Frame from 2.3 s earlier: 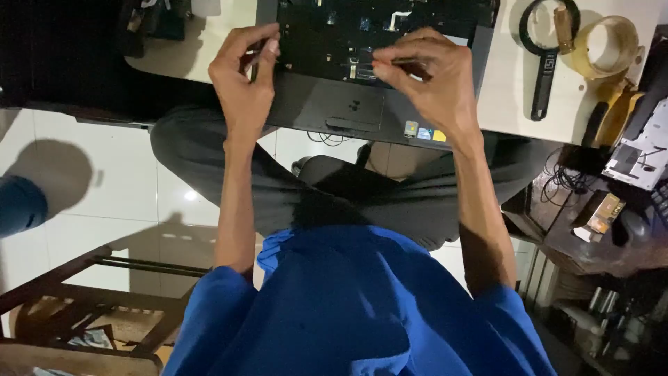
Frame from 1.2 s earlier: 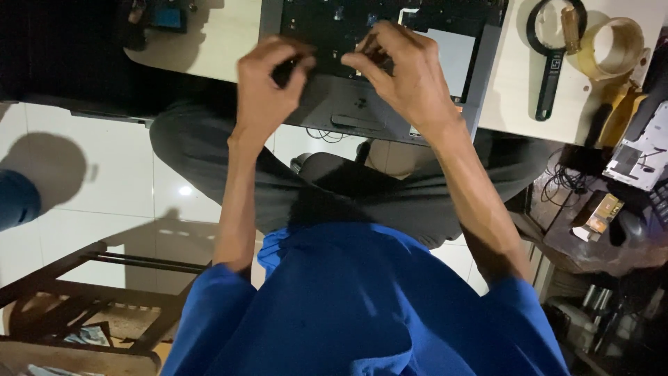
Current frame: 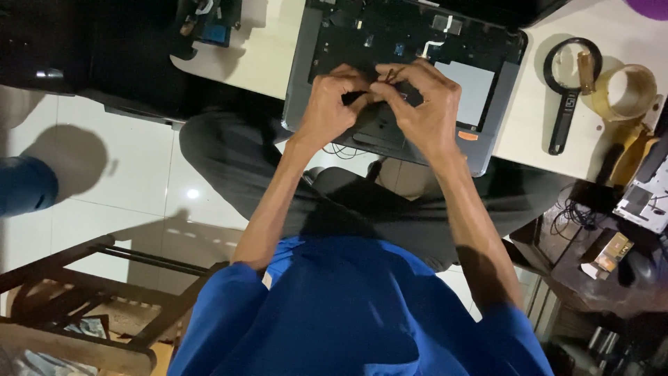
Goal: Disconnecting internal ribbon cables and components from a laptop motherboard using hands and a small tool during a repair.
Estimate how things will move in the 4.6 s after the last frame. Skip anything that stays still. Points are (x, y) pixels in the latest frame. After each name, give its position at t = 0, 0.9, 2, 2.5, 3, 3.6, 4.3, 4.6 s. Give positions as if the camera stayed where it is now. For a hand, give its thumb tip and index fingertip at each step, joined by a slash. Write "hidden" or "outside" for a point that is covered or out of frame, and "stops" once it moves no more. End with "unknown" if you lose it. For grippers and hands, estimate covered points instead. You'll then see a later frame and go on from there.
right hand: (377, 80)/(383, 85) (383, 82)/(384, 61) (378, 86)/(384, 83) (376, 86)/(381, 77) stops

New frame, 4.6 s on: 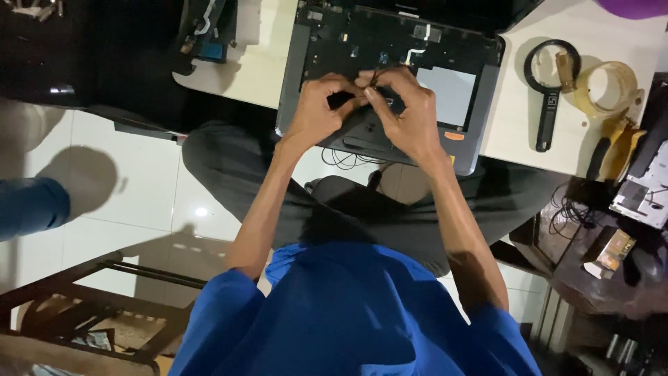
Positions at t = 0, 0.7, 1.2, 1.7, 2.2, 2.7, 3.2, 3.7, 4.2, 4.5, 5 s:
thin metal screwdriver: (373, 80) (369, 83) (379, 81) (396, 77) (424, 79) (555, 176) (533, 182) (450, 101) (347, 27) (332, 25) (328, 26)
left hand: (364, 100)/(366, 94) (359, 99)/(359, 96) (350, 85)/(362, 79) (357, 88)/(364, 86) (364, 93)/(369, 94) (541, 85)/(543, 81) (536, 55)/(551, 48) (306, 43)/(310, 30) (286, 52)/(290, 44) stops
right hand: (367, 89)/(365, 83) (358, 93)/(360, 90) (375, 87)/(371, 80) (387, 84)/(389, 81) (413, 85)/(412, 76) (535, 164)/(534, 159) (521, 174)/(522, 173) (439, 104)/(443, 103) (339, 38)/(340, 32) (323, 33)/(327, 29) (322, 35)/(325, 28)

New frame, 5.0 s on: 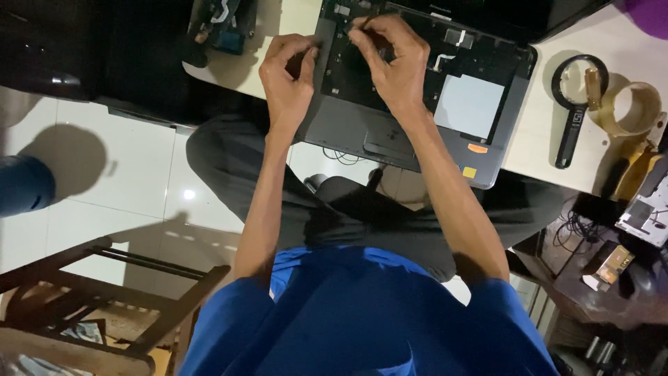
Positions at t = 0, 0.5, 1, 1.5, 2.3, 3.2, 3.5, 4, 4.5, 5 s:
thin metal screwdriver: (361, 26) (358, 28) (345, 29) (346, 32) (339, 31) stops
left hand: (310, 51)/(317, 43) (336, 50)/(343, 49) (333, 50)/(322, 64) (329, 53)/(323, 65) (334, 55)/(337, 56) (335, 47)/(330, 67) (340, 49)/(333, 61) (339, 47)/(328, 64) (332, 46)/(331, 59) (333, 48)/(327, 58)
right hand: (354, 35)/(358, 28) (354, 39)/(350, 29) (339, 34)/(345, 31) (340, 36)/(350, 39) (339, 44)/(339, 36) (335, 44)/(340, 29) (338, 42)/(342, 34) (339, 40)/(343, 36) (338, 41)/(338, 35) (336, 44)/(340, 40)

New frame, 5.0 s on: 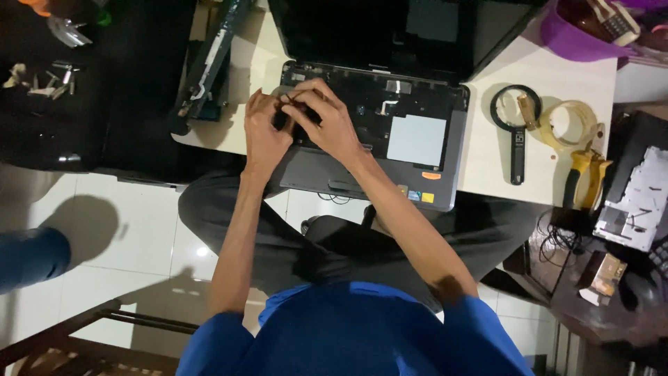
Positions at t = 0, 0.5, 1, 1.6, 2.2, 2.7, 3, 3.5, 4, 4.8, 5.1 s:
thin metal screwdriver: (287, 99) (288, 97) (292, 89) (299, 87) (295, 84) (304, 83) (307, 81) (311, 80) (452, 148) (536, 238) (516, 229)
left hand: (292, 108)/(287, 116) (291, 104)/(287, 102) (299, 106)/(292, 107) (294, 105)/(290, 97) (295, 118)/(290, 92) (273, 114)/(276, 99) (282, 113)/(284, 103) (294, 110)/(298, 107) (437, 122)/(439, 115) (511, 106)/(516, 97) (433, 113)/(439, 104)
right hand: (285, 105)/(288, 103) (283, 109)/(287, 98) (291, 99)/(290, 87) (295, 98)/(293, 83) (296, 98)/(293, 83) (306, 93)/(300, 83) (308, 91)/(303, 86) (312, 91)/(307, 79) (441, 154)/(452, 146) (537, 241)/(540, 236) (513, 230)/(513, 229)

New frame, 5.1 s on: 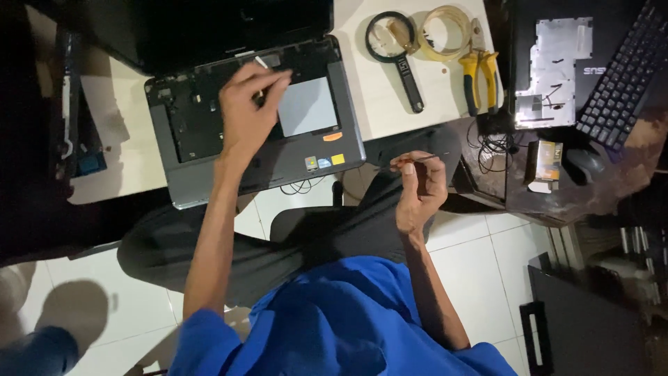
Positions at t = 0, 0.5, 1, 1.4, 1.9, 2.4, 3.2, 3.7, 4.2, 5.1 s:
open dark gray laptop without keyboard: (248, 98) (248, 98) (248, 98) (248, 98) (248, 98) (252, 105) (257, 105) (249, 109) (269, 108) (282, 103)
thin metal screwdriver: (413, 161) (375, 159) (358, 158) (353, 162) (359, 117) (356, 86) (355, 82) (357, 77) (366, 84) (367, 78)
left hand: (286, 81)/(290, 70) (161, 136)/(151, 115) (164, 151)/(181, 126) (150, 155)/(153, 125) (176, 128)/(155, 120) (169, 110)/(147, 98) (135, 83)/(129, 78) (111, 95)/(115, 79) (150, 87)/(152, 87) (181, 75)/(191, 66)
right hand: (410, 163)/(411, 162) (374, 166)/(376, 164) (355, 166)/(359, 166) (349, 168)/(352, 169) (350, 120)/(353, 116) (335, 100)/(351, 80) (340, 93)/(357, 95) (354, 94)/(361, 105) (364, 97)/(364, 104) (367, 98)/(374, 112)

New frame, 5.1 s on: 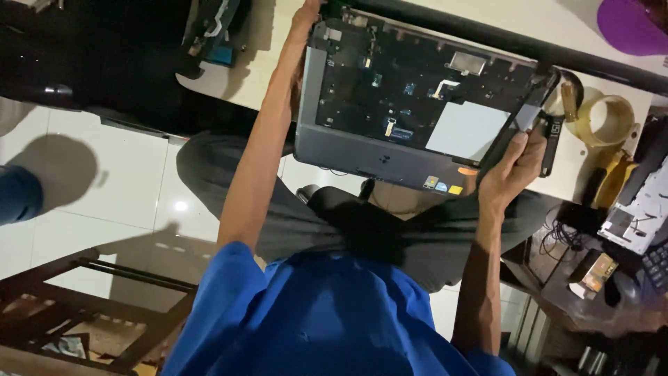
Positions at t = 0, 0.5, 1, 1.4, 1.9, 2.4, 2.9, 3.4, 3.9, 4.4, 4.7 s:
left hand: (321, 6)/(331, 1) (313, 7)/(318, 4) (319, 7)/(330, 8) (317, 7)/(325, 9) (317, 3)/(326, 6) (308, 3)/outside outside outside outside outside (337, 2)/outside
right hand: (525, 139)/(514, 153) (524, 143)/(513, 156) (522, 139)/(511, 155) (521, 137)/(511, 149) (522, 138)/(511, 154) (523, 141)/(512, 153) (528, 138)/(515, 147) (527, 137)/(513, 142) (533, 138)/(514, 141) (528, 136)/(510, 137) (522, 139)/(506, 142)

